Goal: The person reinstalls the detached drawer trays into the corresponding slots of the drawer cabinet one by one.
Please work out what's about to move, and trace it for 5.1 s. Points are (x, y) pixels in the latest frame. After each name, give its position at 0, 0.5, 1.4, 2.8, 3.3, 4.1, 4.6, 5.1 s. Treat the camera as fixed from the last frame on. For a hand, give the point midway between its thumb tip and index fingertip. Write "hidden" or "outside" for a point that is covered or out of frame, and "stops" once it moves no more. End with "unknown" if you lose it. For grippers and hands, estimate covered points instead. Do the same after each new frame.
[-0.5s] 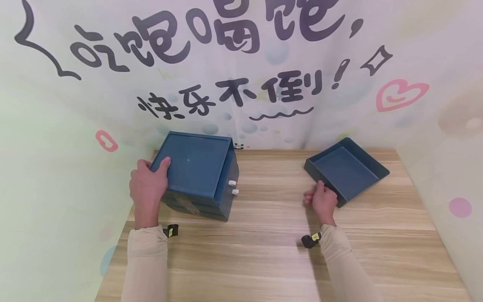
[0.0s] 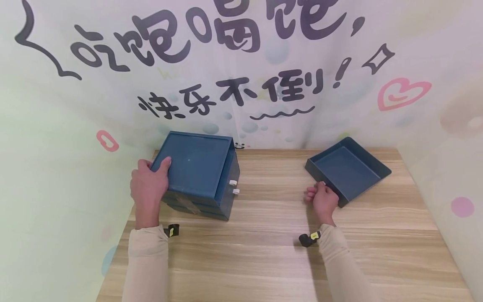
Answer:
blue drawer tray with white pull tab: (348, 171) (347, 172) (348, 173) (343, 170) (334, 165) (309, 164) (300, 164) (294, 166)
right hand: (317, 183) (320, 186) (337, 190) (349, 199) (348, 195) (337, 191) (333, 188) (331, 185)

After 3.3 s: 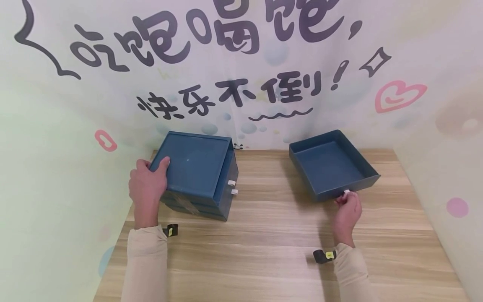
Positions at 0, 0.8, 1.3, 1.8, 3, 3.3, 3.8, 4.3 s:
blue drawer tray with white pull tab: (332, 166) (307, 164) (298, 165) (292, 167) (270, 176) (266, 178) (262, 179) (259, 179)
right hand: (346, 196) (335, 191) (331, 188) (329, 186) (313, 186) (309, 187) (306, 187) (303, 187)

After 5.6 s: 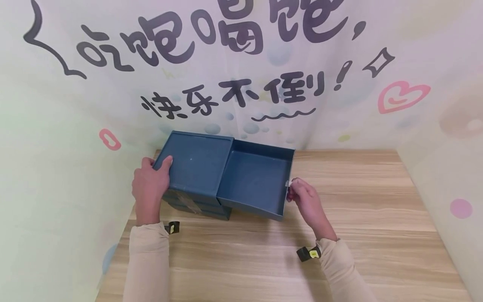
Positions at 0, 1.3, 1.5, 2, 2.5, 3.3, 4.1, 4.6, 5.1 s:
blue drawer tray with white pull tab: (253, 179) (246, 176) (244, 176) (242, 175) (240, 175) (237, 174) (236, 174) (234, 173) (232, 172)
right hand: (292, 187) (275, 182) (274, 181) (267, 182) (263, 181) (253, 180) (251, 175) (247, 174) (241, 174)

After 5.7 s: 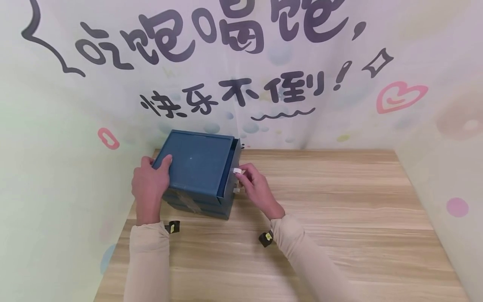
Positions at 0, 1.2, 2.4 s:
right hand: (236, 173) (229, 173) (268, 158)

